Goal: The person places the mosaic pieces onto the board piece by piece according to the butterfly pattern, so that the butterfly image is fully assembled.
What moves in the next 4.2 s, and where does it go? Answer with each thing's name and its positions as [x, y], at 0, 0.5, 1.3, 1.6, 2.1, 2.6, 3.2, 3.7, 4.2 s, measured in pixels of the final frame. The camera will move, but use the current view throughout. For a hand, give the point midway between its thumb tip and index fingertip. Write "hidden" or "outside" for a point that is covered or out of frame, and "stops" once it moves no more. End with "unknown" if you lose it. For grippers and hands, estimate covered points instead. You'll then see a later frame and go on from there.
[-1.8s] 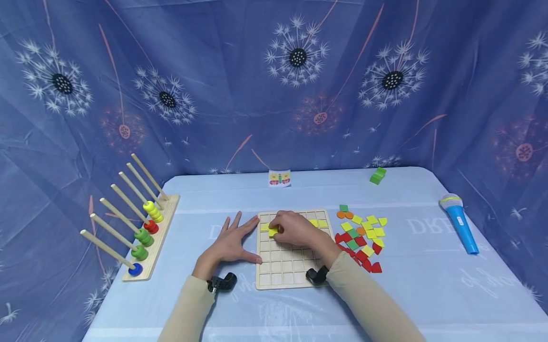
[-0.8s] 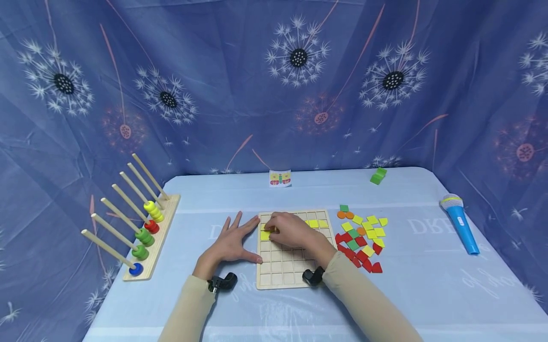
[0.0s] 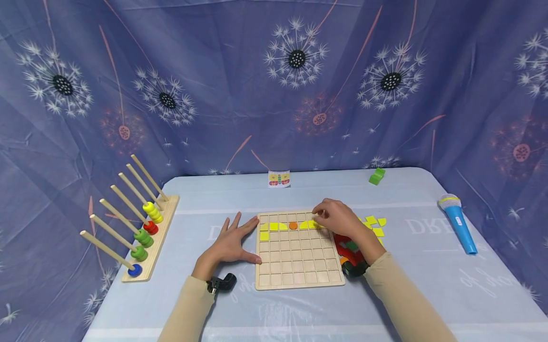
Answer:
orange round tile: [340, 215] [340, 215] [327, 216] [310, 220] [288, 227] [275, 235] stops
right hand: [314, 219] [339, 215] [327, 219] [310, 222] [286, 231] [273, 238] [282, 233] [313, 223] [340, 226]

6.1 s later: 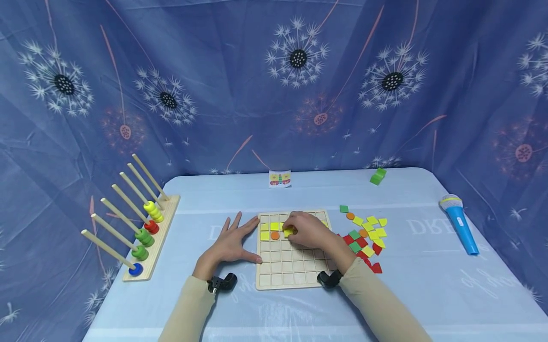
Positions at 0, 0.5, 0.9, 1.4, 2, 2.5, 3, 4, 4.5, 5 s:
green square tile: [344, 208] [344, 208] [344, 208] [344, 208] [343, 209] [341, 208] [315, 218] [294, 235] stops
right hand: [285, 237] [283, 238] [285, 237] [309, 221] [342, 208] [340, 210] [313, 220] [293, 238] [304, 233] [337, 222]

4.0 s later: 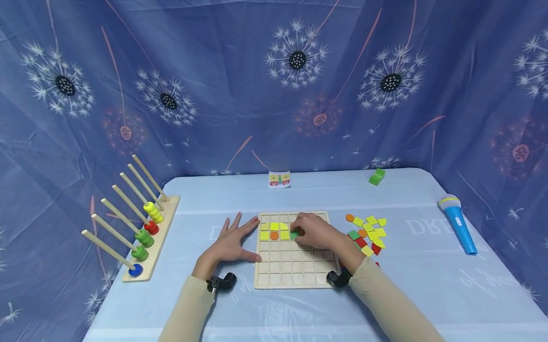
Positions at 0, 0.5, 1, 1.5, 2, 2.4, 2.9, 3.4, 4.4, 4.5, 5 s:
yellow square tile: [357, 221] [357, 221] [357, 221] [358, 220] [353, 218] [342, 219] [321, 225] [306, 233] stops
right hand: [293, 238] [304, 233] [336, 222] [356, 224] [353, 222] [340, 222] [319, 230] [303, 238] [332, 217] [337, 215] [345, 218]

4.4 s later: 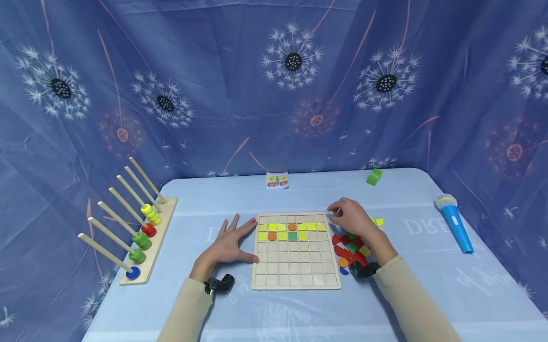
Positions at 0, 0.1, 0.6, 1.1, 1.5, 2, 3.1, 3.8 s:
orange round tile: hidden hidden [345, 217] [339, 220] [323, 225] [311, 233] stops
right hand: [329, 217] [334, 216] [343, 218] [337, 222] [322, 229] [309, 237] [350, 226] [363, 231]

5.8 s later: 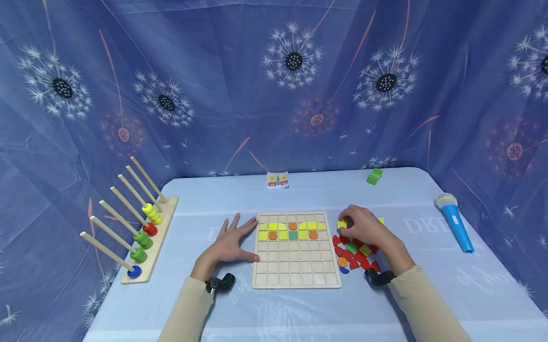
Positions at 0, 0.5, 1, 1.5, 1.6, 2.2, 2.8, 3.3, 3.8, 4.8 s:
wooden grid board: [295, 250] [295, 250] [295, 250] [302, 248] [304, 249] stops
yellow square tile: [342, 224] [324, 232] [322, 234] [335, 233] stops
left hand: [258, 241] [258, 241] [259, 241] [266, 242] [267, 242] [271, 245] unknown
right hand: [342, 230] [323, 237] [321, 239] [338, 224] [345, 219] [366, 220] [362, 223] [362, 220] [381, 229] [382, 227]

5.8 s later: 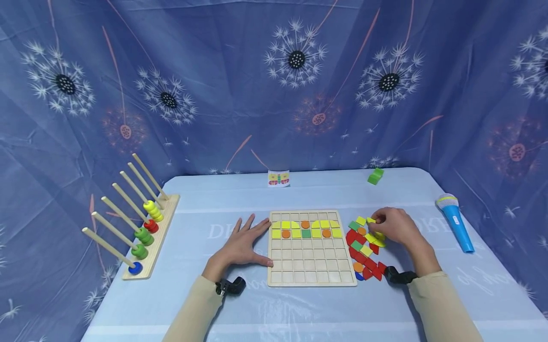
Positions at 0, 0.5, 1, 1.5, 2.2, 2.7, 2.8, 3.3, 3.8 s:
yellow quarter-circle tile: [371, 220] [346, 220] [314, 227] [287, 237] [276, 242] stops
right hand: [373, 226] [347, 225] [314, 231] [288, 242] [277, 246] [281, 246] [285, 245] [315, 225] [350, 220]

